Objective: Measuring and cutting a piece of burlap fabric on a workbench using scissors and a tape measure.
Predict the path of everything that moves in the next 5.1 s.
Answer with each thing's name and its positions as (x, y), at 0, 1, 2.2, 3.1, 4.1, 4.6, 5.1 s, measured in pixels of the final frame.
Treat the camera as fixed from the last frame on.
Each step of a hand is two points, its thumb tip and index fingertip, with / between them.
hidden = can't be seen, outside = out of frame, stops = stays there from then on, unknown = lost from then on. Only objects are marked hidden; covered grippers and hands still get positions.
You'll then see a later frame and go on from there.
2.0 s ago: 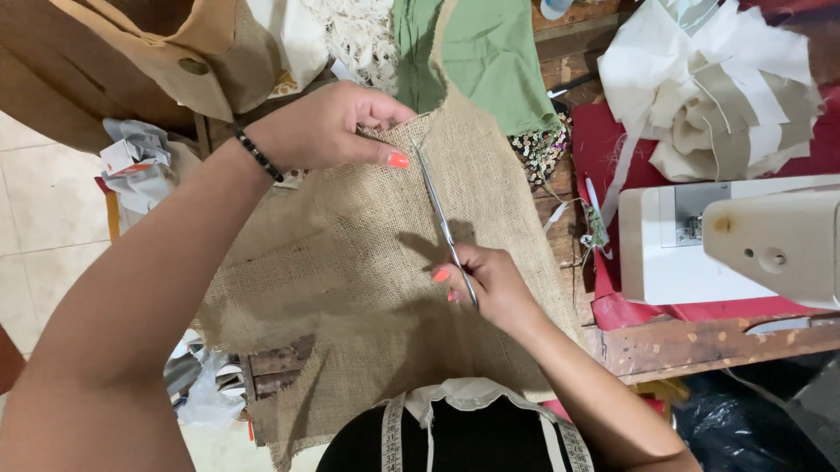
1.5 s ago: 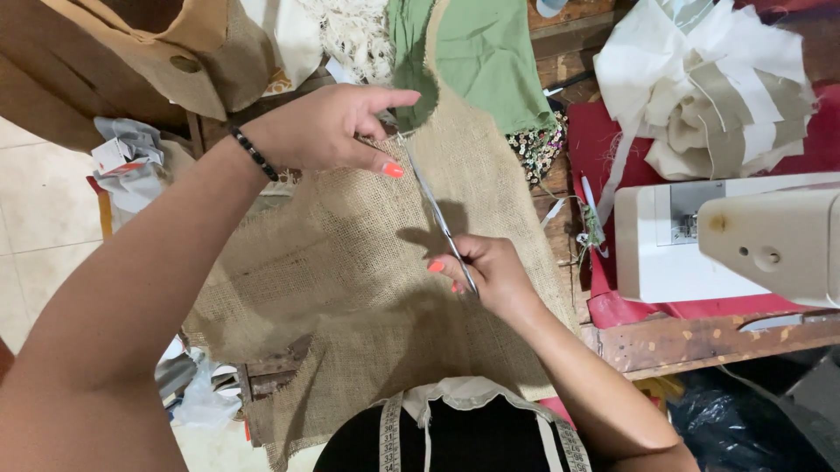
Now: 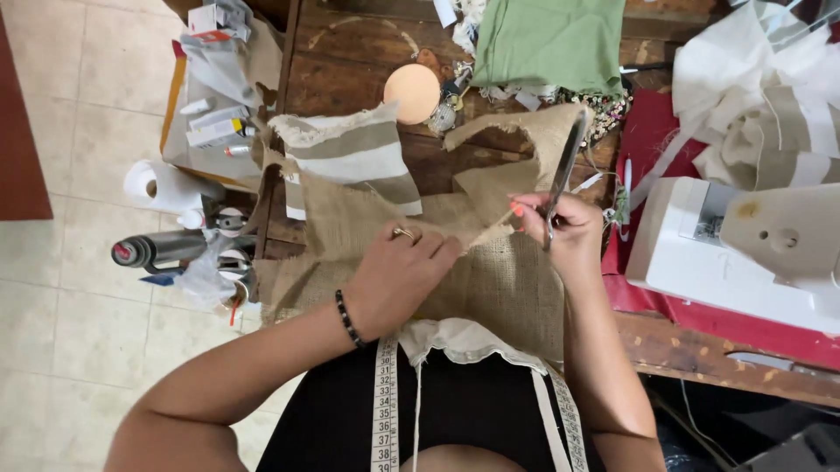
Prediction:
metal scissors: (560, 181) (567, 245) (546, 222) (538, 222) (535, 227) (533, 204) (518, 261)
large burlap piece: (394, 243) (404, 237) (401, 232) (400, 225) (399, 225) (408, 239) (406, 229)
striped fabric basket: (348, 155) (284, 16) (323, 35) (334, 14) (315, 37) stops
left hand: (442, 257)/(452, 248) (252, 8)/outside (280, 60)/(284, 73) (296, 5)/(336, 15) (308, 54)/(331, 24) (478, 235)/(486, 208) (449, 186)/(460, 189)
right hand: (510, 210)/(513, 199) (536, 279)/(531, 275) (515, 261)/(512, 251) (508, 263)/(507, 253) (504, 267)/(502, 257) (497, 238)/(508, 236) (512, 299)/(510, 297)

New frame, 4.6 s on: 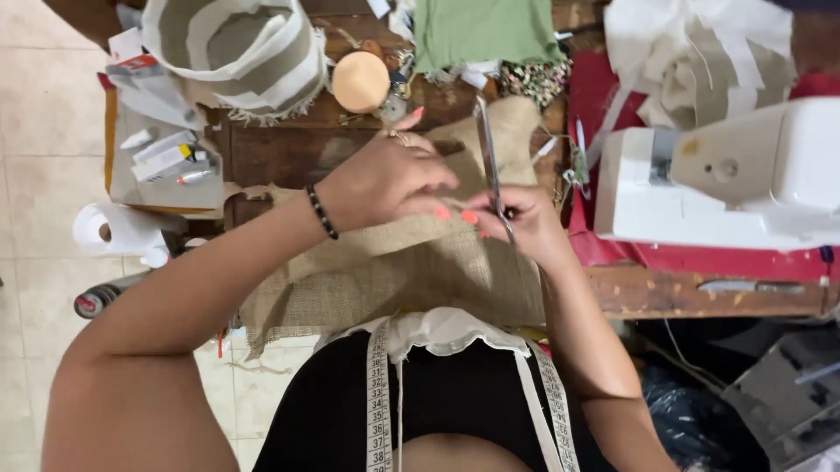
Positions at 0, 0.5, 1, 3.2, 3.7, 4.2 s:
metal scissors: (492, 177) (489, 236) (472, 201) (568, 446) outside outside
large burlap piece: (381, 236) (378, 227) (375, 226) (339, 300) (486, 238) (486, 238)
irregular burlap remnant: hidden (494, 159) (494, 159) outside outside outside
left hand: (445, 216)/(449, 189) (409, 174)/(421, 175) (400, 183)/(413, 185) unknown
right hand: (465, 216)/(474, 213) (491, 273)/(488, 272) (472, 250)/(488, 250) (535, 443)/(542, 460) outside outside

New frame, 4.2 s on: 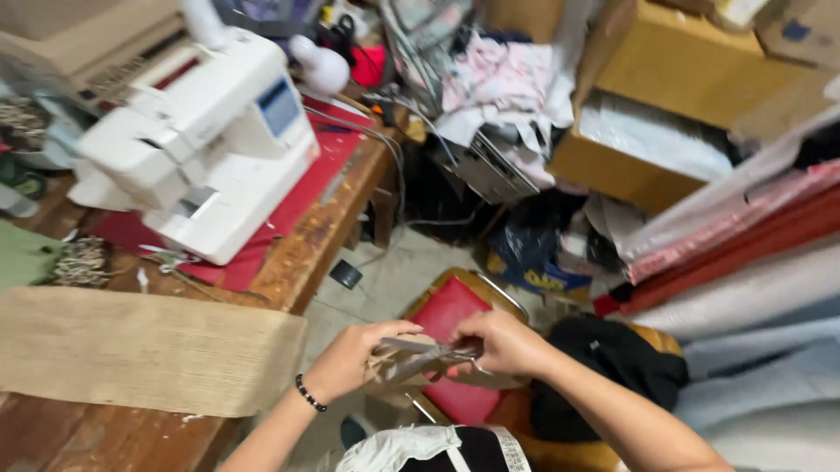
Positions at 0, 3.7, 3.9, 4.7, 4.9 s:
metal scissors: (436, 354) hidden hidden (233, 300) (238, 314)
large burlap piece: (138, 351) (138, 351) (138, 351) (113, 362) (125, 359)
left hand: (381, 355)/(417, 331) (294, 211)/(289, 201) (255, 277)/(252, 259) (119, 414)/(93, 430) (71, 390)/(35, 418)

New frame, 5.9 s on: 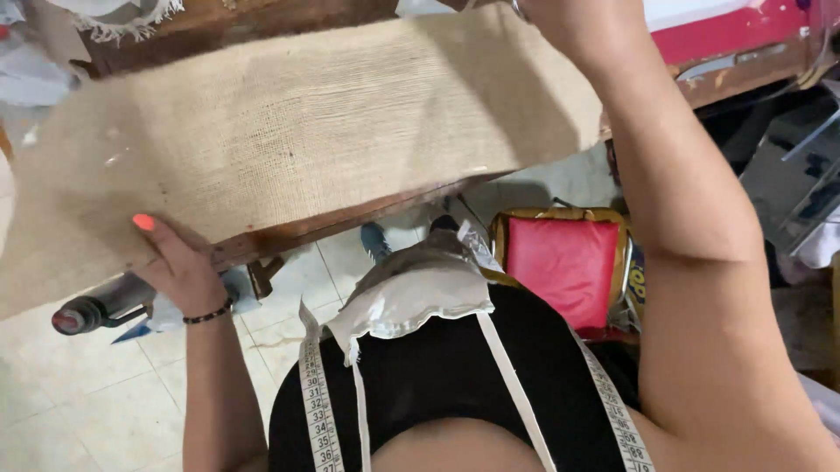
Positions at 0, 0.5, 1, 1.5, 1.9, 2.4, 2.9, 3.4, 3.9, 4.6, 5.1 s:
metal scissors: (500, 152) (464, 181) (590, 134) (540, 144) (518, 128) (452, 228) (422, 209) (426, 211) (429, 212) (433, 212) (430, 205)
large burlap piece: (302, 138) (294, 157) (286, 155) (353, 136) (359, 135) (352, 145) stops
left hand: (141, 219)/(106, 206) (136, 230)/(129, 247) (86, 230)/(60, 229) (350, 184)/(366, 142) (355, 193)/(360, 160) (393, 187)/(397, 180) (391, 190)/(393, 188) (389, 188)/(391, 189) (391, 188)/(390, 190) (391, 186)/(389, 185) (391, 184)/(385, 185)
right hand: (523, 58)/(539, 43) (489, 185)/(475, 150) (560, 152)/(569, 145) (524, 187)/(541, 157) (508, 168)/(518, 158) (454, 260)/(460, 261) (414, 239)/(427, 251) (418, 239)/(431, 253) (423, 244)/(438, 259) (431, 246)/(443, 261) (428, 241)/(434, 251)

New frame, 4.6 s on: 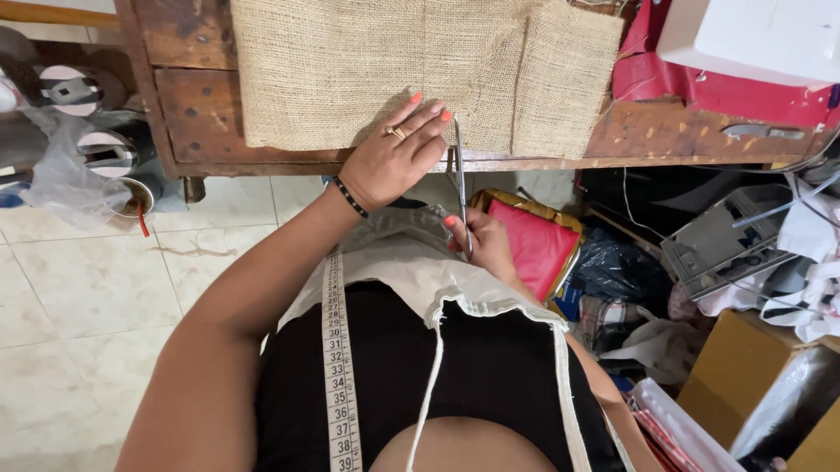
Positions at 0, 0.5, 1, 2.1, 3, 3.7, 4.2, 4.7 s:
metal scissors: (459, 181) (459, 172) (460, 178) (461, 171) (460, 156) (462, 156) (463, 128) (464, 127)
right hand: (447, 218)/(451, 237) (446, 211)/(447, 224) (440, 218)/(443, 234) (436, 208)/(439, 226) (443, 185)/(442, 211) (441, 185)/(446, 212) (445, 157)/(447, 183) (445, 159)/(443, 184)

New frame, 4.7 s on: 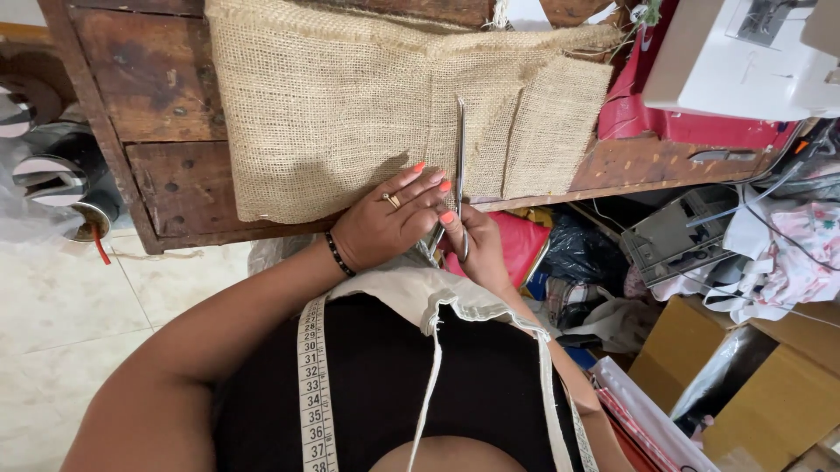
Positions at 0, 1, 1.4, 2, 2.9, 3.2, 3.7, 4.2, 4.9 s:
metal scissors: (459, 177) (460, 165) (464, 171) (458, 149) (453, 143) (458, 148) (451, 122) (448, 117) (502, 119)
large burlap piece: (391, 118) (391, 118) (401, 124) (392, 126) (375, 123) (371, 122) (370, 127) (367, 124) (325, 120)
left hand: (439, 215)/(442, 209) (442, 212)/(446, 206) (446, 66)/(457, 35) (462, 52)/(428, 41) (445, 50)/(425, 45) (438, 24)/(396, 15) (443, 55)/(417, 57) (438, 36)/(394, 44) (404, 37)/(396, 40)
right hand: (442, 211)/(438, 231) (442, 195)/(443, 222) (451, 207)/(452, 226) (446, 195)/(441, 211) (438, 182)/(437, 199) (450, 197)/(452, 219) (442, 159)/(441, 181) (436, 158)/(436, 181) (479, 166)/(475, 181)

